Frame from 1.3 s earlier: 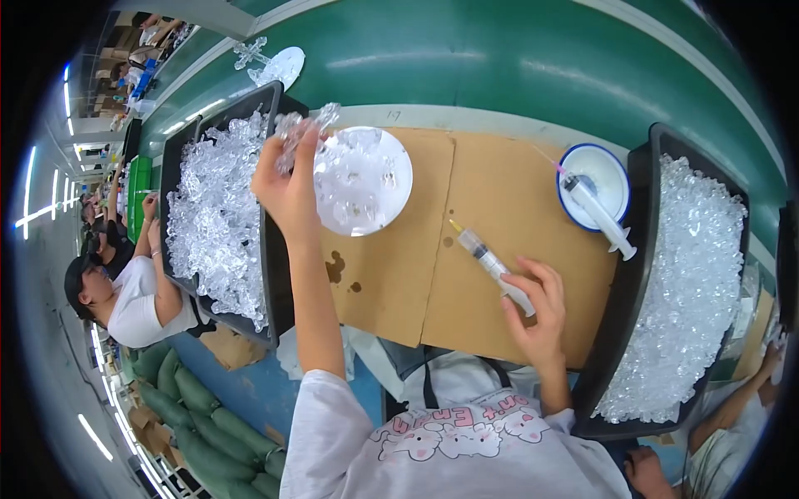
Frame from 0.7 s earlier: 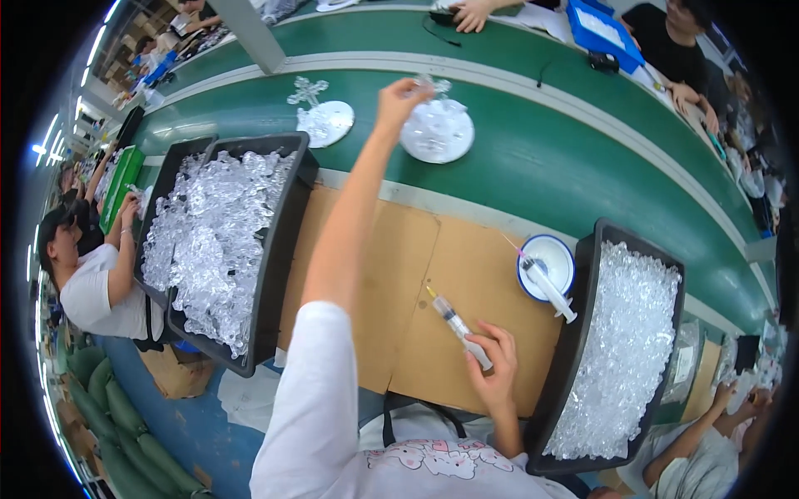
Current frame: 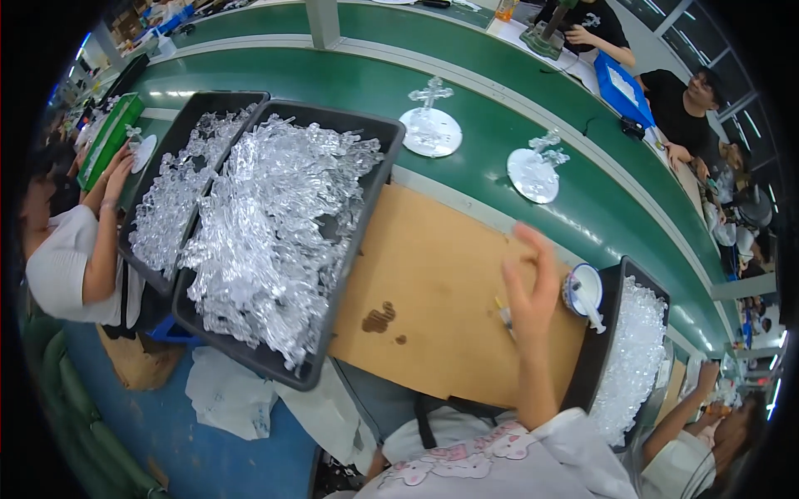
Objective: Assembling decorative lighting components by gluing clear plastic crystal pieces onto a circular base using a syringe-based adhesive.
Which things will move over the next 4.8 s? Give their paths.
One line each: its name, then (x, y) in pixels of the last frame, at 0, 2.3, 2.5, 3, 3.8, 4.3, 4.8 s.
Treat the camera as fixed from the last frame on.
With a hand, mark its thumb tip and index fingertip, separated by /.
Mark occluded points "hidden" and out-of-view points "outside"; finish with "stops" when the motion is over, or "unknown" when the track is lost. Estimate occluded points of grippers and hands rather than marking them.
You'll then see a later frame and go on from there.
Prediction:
white round base with crystal cross: (431, 130) (431, 130) (431, 130) (431, 130) (431, 130) (434, 250) (431, 252)
large clear crystal figure: hidden (296, 230) (422, 297) (499, 313) (506, 261) (483, 243) (479, 244)
left hand: (351, 435)/(361, 438) (315, 238)/(309, 226) (423, 301)/(417, 276) (487, 318)/(481, 276) (450, 284)/(442, 253) (435, 275)/(438, 259) (436, 276)/(440, 262)
right hand: (506, 262)/(517, 233) (525, 335)/(525, 320) (485, 336)/(483, 304) (508, 311)/(503, 295) (501, 264)/(503, 247) (489, 239)/(493, 248) (485, 245)/(492, 247)

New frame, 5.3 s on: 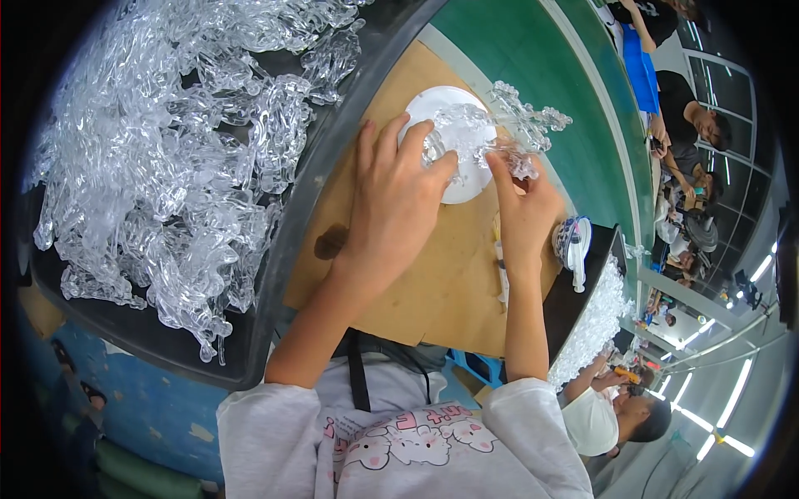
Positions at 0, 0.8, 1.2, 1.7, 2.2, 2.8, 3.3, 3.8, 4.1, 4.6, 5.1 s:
white round base with crystal cross: (451, 142) (447, 164) (447, 164) (447, 164) (445, 168) (440, 161) (462, 191) (525, 234) (524, 241) (516, 238) (522, 242)
syringe with yellow needle: (502, 272) (502, 272) (502, 272) (502, 272) hidden hidden (497, 269) (532, 340) (526, 342) (533, 342) (529, 351)
large clear crystal figure: (506, 158) (482, 161) (482, 161) (482, 161) (482, 161) (476, 155) (510, 183) (582, 234) (581, 241) (574, 236) (581, 242)
small clear crystal piece: hidden hidden (598, 311) (551, 280) (460, 196) (452, 193) (477, 215) (512, 259) (510, 269) (504, 266) (510, 270)
left hand: (438, 179)/(450, 155) (407, 202)/(418, 173) (389, 234)/(398, 203) (399, 236)/(407, 198) (432, 219)/(420, 116) (426, 194)/(425, 104) (448, 221)/(436, 123) (491, 266)/(524, 153) (500, 280)/(478, 162) (495, 279)/(434, 167) (500, 282)/(440, 181)
right hand: (494, 159)/(504, 151) (606, 317)/(613, 309) (594, 313)/(598, 307) (561, 288)/(568, 275) (472, 201)/(472, 194) (494, 240)/(500, 216) (494, 294)/(506, 281) (532, 377)/(546, 366) (529, 375)/(540, 369) (533, 376)/(550, 370) (532, 385)/(546, 381)

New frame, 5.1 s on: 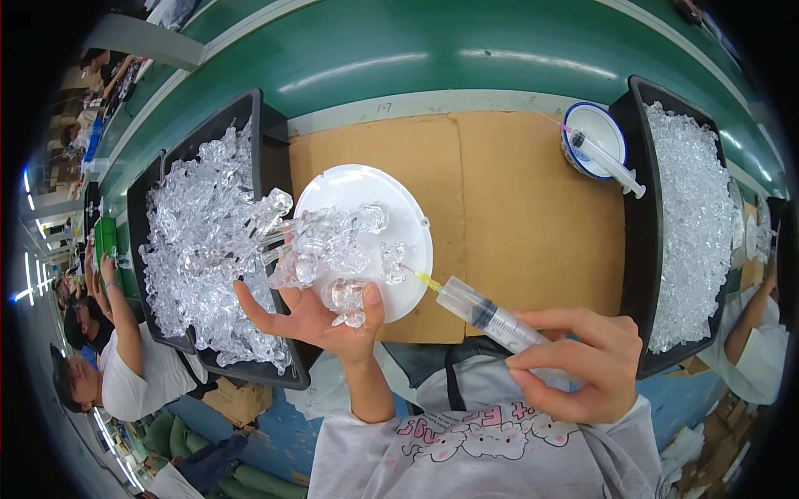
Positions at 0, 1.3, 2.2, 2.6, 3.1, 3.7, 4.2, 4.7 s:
white round base with crystal cross: (358, 245) (357, 257) (366, 261) (366, 261) (366, 261) (365, 262) (360, 252) (347, 246)
syringe with yellow needle: (499, 324) (508, 312) (505, 304) (504, 302) (504, 302) (504, 302) (516, 296) (542, 273)
large clear crystal figure: (350, 223) (354, 235) (372, 244) (372, 243) (373, 243) (371, 246) (371, 238) (399, 230)
small clear crystal piece: (393, 262) (398, 272) (413, 280) (414, 280) (415, 281) (413, 283) (407, 276) (420, 263)
left hand: (371, 280)/(235, 283) (373, 293)/(236, 293) (395, 296)/(248, 301) (396, 297)/(248, 300) (396, 299)/(248, 302) (393, 300)/(247, 303) (393, 288)/(254, 300) (407, 274)/(278, 284)
right hand: (525, 364)/(522, 359) (529, 360)/(530, 351) (529, 348)/(527, 339) (528, 346)/(529, 337) unknown

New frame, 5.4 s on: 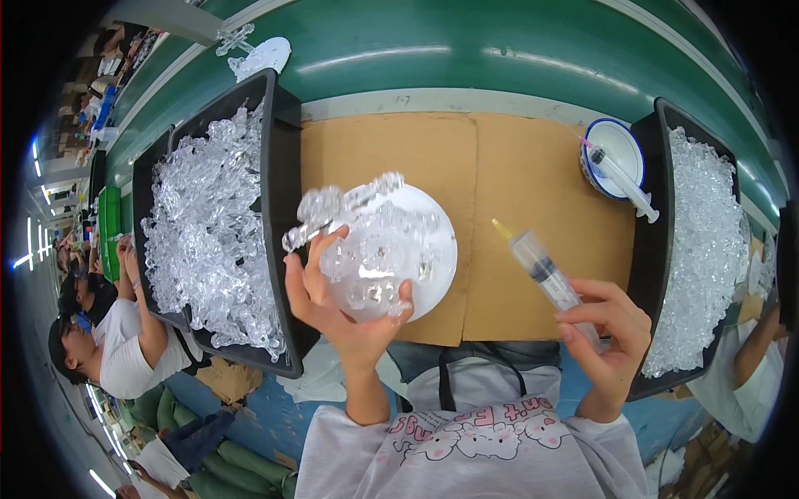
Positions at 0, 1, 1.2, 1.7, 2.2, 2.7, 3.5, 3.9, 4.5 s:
white round base with crystal cross: (386, 252) (397, 306) (406, 302) (489, 120) (584, 41) stops
white round base with crystal cross: (262, 59) (262, 59) (262, 59) (262, 59) (262, 59) (408, 17) (375, 228) (368, 231) (368, 231)
syringe with yellow needle: (552, 282) (521, 335) (522, 335) (563, 302) (566, 264) (572, 246) stops
large clear crystal figure: hidden hidden hidden hidden hidden hidden (224, 142) (218, 142) (438, 224)
left hand: (405, 281)/(288, 255) (341, 331)/(327, 293) (357, 352)/(329, 283) (474, 149)/(418, 85) (466, 37)/outside (381, 11)/(373, 8) (392, 253)/(357, 229) (362, 275)/(343, 252) (422, 269)/(408, 253)
right hand: (562, 330)/(567, 315) (542, 372)/(543, 359) (545, 374)/(545, 360) (562, 335)/(573, 306) (561, 279)/(582, 252) (575, 277)/(598, 250) (259, 134)/(253, 132) (242, 125)/(244, 111) (473, 217)/(478, 155)

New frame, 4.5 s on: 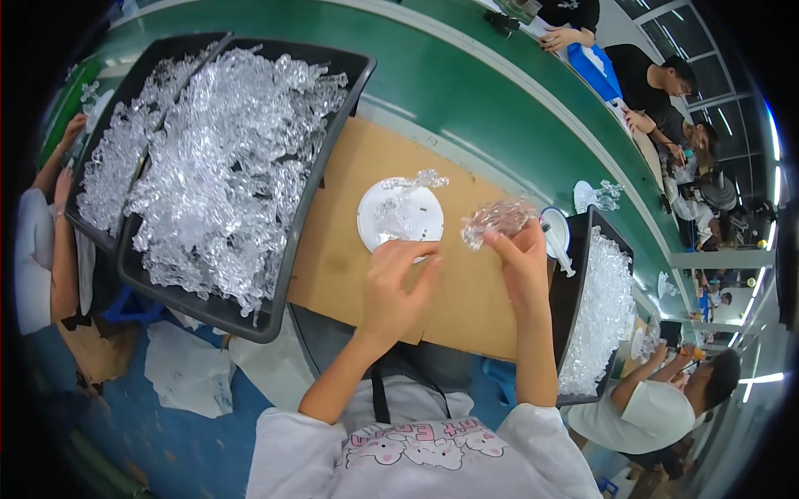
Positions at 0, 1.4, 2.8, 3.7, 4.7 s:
large clear crystal figure: (497, 221) (432, 201) (427, 208) (427, 208) (421, 213)
small clear crystal piece: hidden hidden (548, 299) (421, 240) (414, 243)
left hand: (431, 262)/(427, 246) (402, 233)/(388, 196) (449, 307)/(446, 265) (363, 229)/(363, 208) (399, 203)/(397, 190)
right hand: (484, 235)/(494, 200) (440, 216)/(448, 194) (563, 304)/(568, 284) (418, 246)/(433, 246) (411, 242)/(426, 248)

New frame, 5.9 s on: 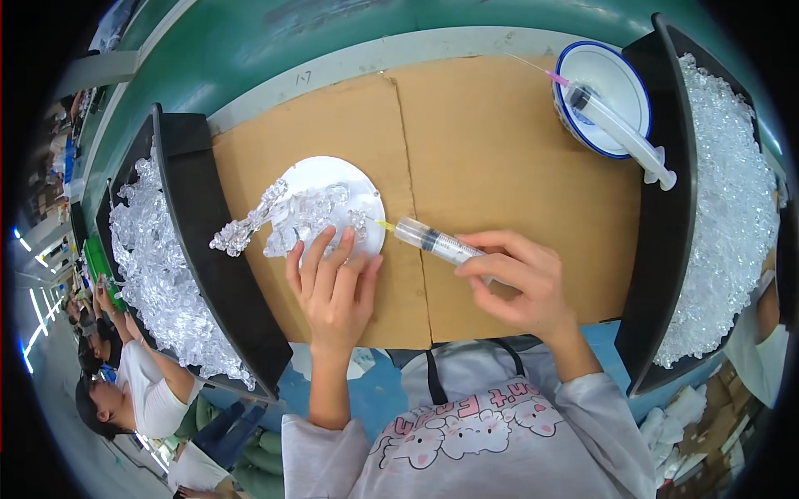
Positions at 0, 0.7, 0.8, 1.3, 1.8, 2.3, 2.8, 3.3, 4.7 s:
white round base with crystal cross: (323, 212) (325, 216) (324, 217) (321, 221) (320, 226) (321, 223) (325, 218) (325, 217) (325, 231)
syringe with yellow needle: (447, 248) (442, 254) (441, 256) (451, 274) (457, 279) (438, 241) (433, 240) (438, 239) (367, 126)
left hand: (369, 257)/(363, 249) (367, 263)/(360, 258) (366, 262)/(359, 258) (365, 263)/(354, 276) (367, 269)/(348, 296) (343, 293)/(295, 293) (320, 236)/(320, 213) (322, 236)/(321, 215) (361, 275)/(363, 244)
right hand: (480, 277)/(469, 269) (476, 282)/(466, 276) (475, 284)/(466, 278) (486, 304)/(475, 299) (495, 311)/(483, 305) (475, 270)/(462, 262) (471, 271)/(459, 261) (477, 270)/(466, 260) (425, 100)/(387, 100)

